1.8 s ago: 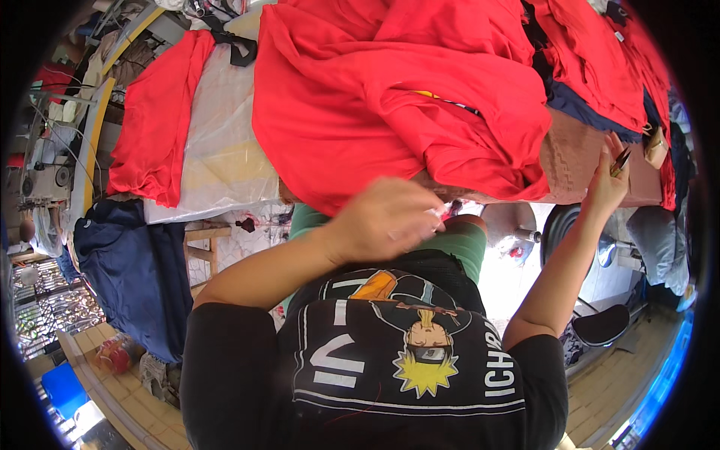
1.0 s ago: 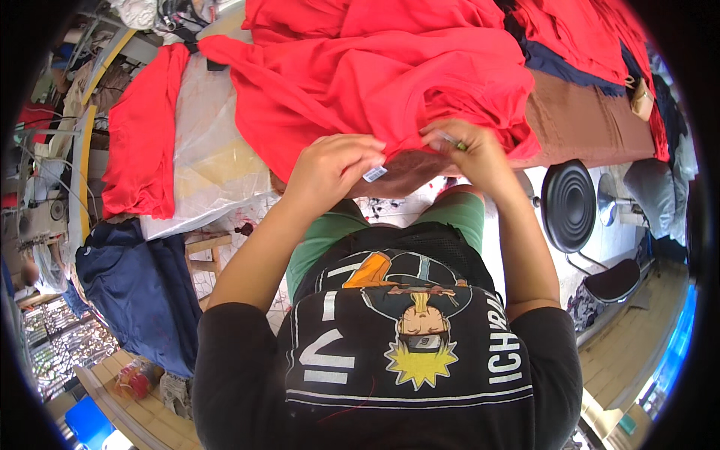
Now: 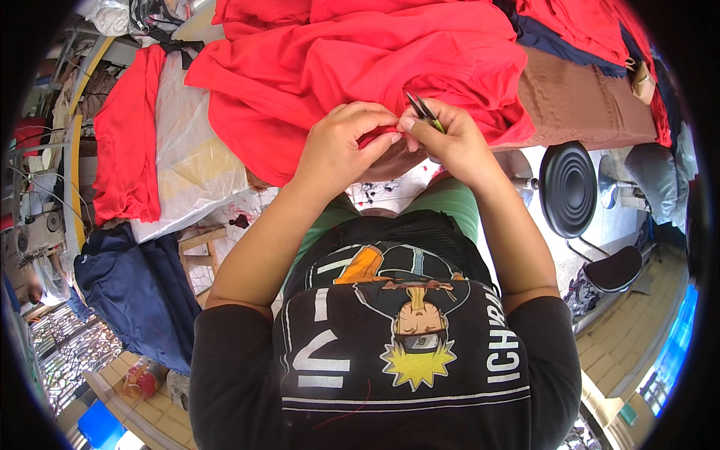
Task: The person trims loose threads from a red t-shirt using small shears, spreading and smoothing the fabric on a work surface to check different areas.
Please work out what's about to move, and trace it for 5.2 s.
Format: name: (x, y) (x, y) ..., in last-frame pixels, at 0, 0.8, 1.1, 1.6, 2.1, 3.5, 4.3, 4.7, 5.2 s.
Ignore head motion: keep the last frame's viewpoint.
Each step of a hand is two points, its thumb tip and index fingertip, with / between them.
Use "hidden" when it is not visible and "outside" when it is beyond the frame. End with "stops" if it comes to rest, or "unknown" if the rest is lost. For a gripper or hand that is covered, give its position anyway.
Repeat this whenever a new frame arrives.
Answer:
red t-shirt: (360, 73) (358, 73) (354, 75) (355, 73) (360, 73) (352, 74) (339, 86) stops
small yellow-green thread shears: (426, 115) (419, 135) (422, 129) (411, 131) (411, 127) (416, 122) (437, 123) (412, 109) (373, 126)
left hand: (393, 139)/(392, 122) (376, 119)/(377, 118) (377, 120)/(377, 121) (382, 120)/(380, 119) (367, 111)/(371, 109) (365, 117)/(364, 115) (334, 153)/(324, 138) (338, 118)/(340, 119) (333, 111)/(338, 113)
right hand: (405, 124)/(401, 127) (394, 146)/(401, 130) (411, 140)/(421, 123) (401, 142)/(414, 126) (385, 132)/(394, 118) (401, 134)/(415, 118) (400, 143)/(405, 111) (392, 120)/(402, 97) (368, 137)/(365, 120)

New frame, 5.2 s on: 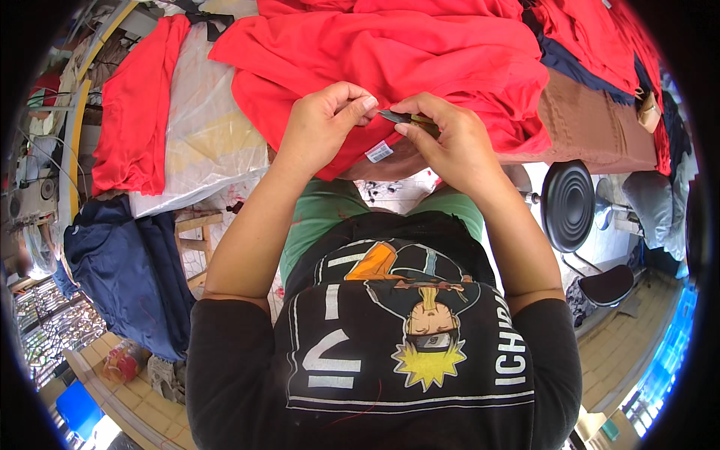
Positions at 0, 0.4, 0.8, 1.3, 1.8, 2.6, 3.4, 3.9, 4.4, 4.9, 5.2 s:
red t-shirt: (380, 73) (376, 71) (367, 86) (375, 83) (360, 82) (354, 138) (402, 72) (389, 87) (386, 68) (375, 69) (390, 77)
small yellow-green thread shears: (408, 119) (405, 116) (482, 88) (374, 166) (405, 190) hidden (471, 71) (519, 19) (610, 68) (529, 70) (481, 61)
left hand: (369, 99)/(371, 103) (372, 102)/(373, 108) (306, 166)/(291, 167) (331, 178)/(334, 176) (322, 179)/(327, 174) outside (394, 56)/(389, 43) (403, 82)/(423, 42) (269, 0)/outside outside outside
right hand: (402, 129)/(401, 112) (400, 125)/(399, 109) (459, 95)/(463, 72) (352, 183)/(361, 155) (377, 214)/(361, 179) (526, 436)/outside (453, 74)/(451, 52) (484, 11)/(489, 19) (583, 51)/(583, 50) (505, 63)/(507, 51) (440, 40)/(450, 8)

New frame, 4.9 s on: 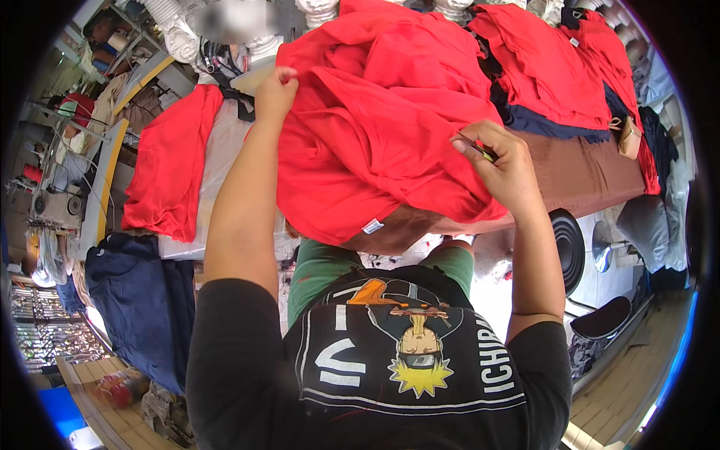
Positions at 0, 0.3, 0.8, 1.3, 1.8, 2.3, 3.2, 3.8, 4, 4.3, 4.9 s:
small yellow-green thread shears: (478, 148) (438, 150) (439, 153) (469, 162) (472, 177) (425, 182) (428, 163) (420, 165) (421, 165) (445, 150) (518, 200)
left hand: (301, 81)/(301, 73) (390, 106)/(397, 90) (398, 171)/(405, 159) (399, 179)/(404, 165) (394, 182)/(400, 169) (393, 187)/(399, 176) (394, 178)/(395, 157) (383, 168)/(394, 165) (383, 170)/(393, 169) (315, 104)/(313, 94) (366, 165)/(353, 145)
right hand: (460, 146)/(462, 136) (408, 139)/(415, 112) (415, 150)/(415, 137) (428, 162)/(433, 159) (421, 185)/(431, 180) (412, 192)/(419, 171) (408, 167)/(408, 148) (405, 176)/(410, 151) (407, 174)/(412, 152) (436, 151)/(442, 134) (508, 195)/(514, 203)

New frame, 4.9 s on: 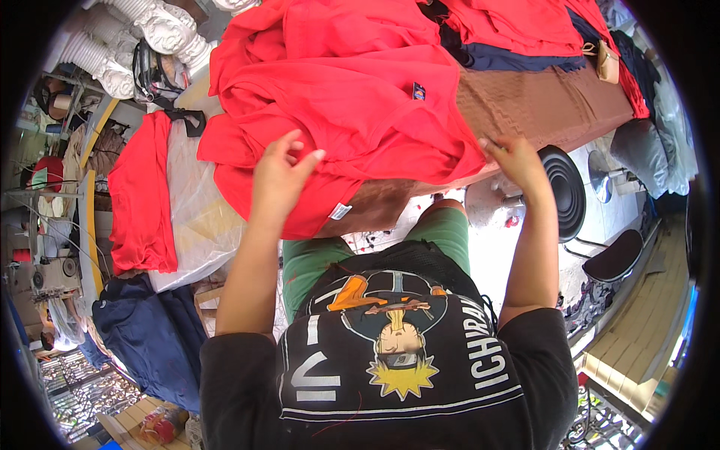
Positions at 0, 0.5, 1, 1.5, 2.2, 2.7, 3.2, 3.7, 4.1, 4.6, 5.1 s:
red t-shirt: (343, 129) (341, 128) (333, 148) (325, 103) (253, 100) (184, 189) (138, 200) stops
small yellow-green thread shears: (495, 144) (480, 143) (482, 116) (482, 92) (485, 107) stops
red t-shirt: hidden hidden (314, 79) (314, 79) (314, 79) (314, 79) (314, 79) (314, 79) (314, 79) (314, 79) (335, 79)
left hand: (314, 149)/(297, 133) (241, 88)/(261, 79) (47, 191)/(59, 147) (190, 124)/(226, 116) (32, 164)/(42, 137) (35, 274)/(37, 266) (159, 271)/(150, 274) unknown
right hand: (481, 141)/(491, 148) (462, 154)/(483, 147) (628, 106)/(609, 68) (476, 85)/(483, 84) outside outside (125, 82)/(128, 75) outside/(470, 439) (454, 345)/(426, 332) (410, 248)/(388, 231) (426, 44)/(426, 45)

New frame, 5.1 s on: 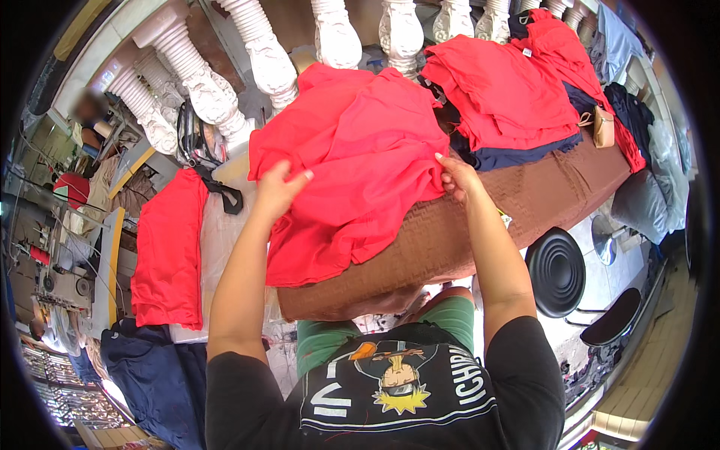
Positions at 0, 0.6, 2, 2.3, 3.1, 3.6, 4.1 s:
small yellow-green thread shears: (487, 208) (487, 208) (487, 208) (487, 208) (487, 208) (480, 198) (520, 218)
red t-shirt: (360, 180) (390, 197) (387, 232) (311, 181) (328, 225) (353, 215) (353, 215)
left hand: (301, 169)/(287, 164) (272, 207)/(285, 200) (283, 266)/(294, 250) unknown
right hand: (439, 152)/(439, 151) (528, 145)/(511, 136) (520, 144)/(511, 131) (296, 266)/(340, 132) (426, 214)/(419, 211) (484, 201)/(489, 197) (523, 204)/(515, 200)

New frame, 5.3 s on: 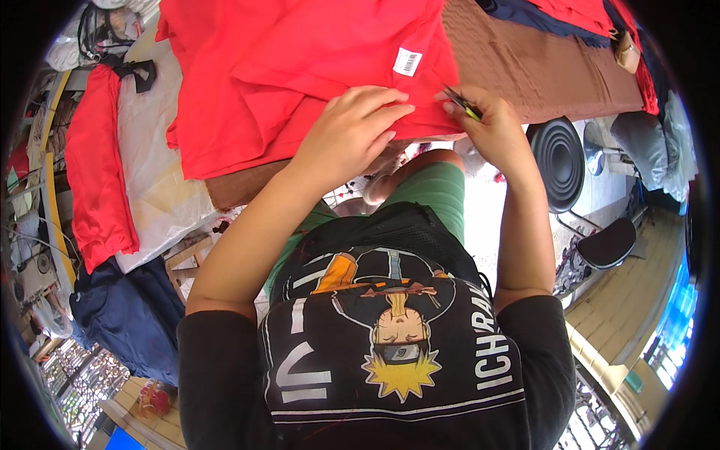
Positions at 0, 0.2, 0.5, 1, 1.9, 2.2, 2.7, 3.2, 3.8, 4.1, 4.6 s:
small yellow-green thread shears: (462, 105) (465, 106) (468, 109) (429, 111) (423, 116) (431, 111) (421, 117) (420, 112) (413, 108) (406, 106) (446, 100)
left hand: (389, 132)/(407, 106) (405, 130)/(414, 117) (359, 154)/(345, 148) (392, 120)/(391, 101) (391, 102)/(386, 96) (375, 151)/(365, 122) (374, 106)/(369, 100) (368, 94)/(364, 80) (370, 88)/(369, 89) (379, 91)/(375, 89) (356, 149)/(342, 146)
right hand: (448, 111)/(444, 95) (450, 109)/(444, 99) (451, 112)/(449, 101) (420, 115)/(420, 106) (417, 122)/(419, 110) (424, 116)/(427, 101) (413, 120)/(415, 112) (413, 116)/(414, 106) (405, 110)/(404, 101) (397, 109)/(396, 97) (438, 108)/(439, 86)

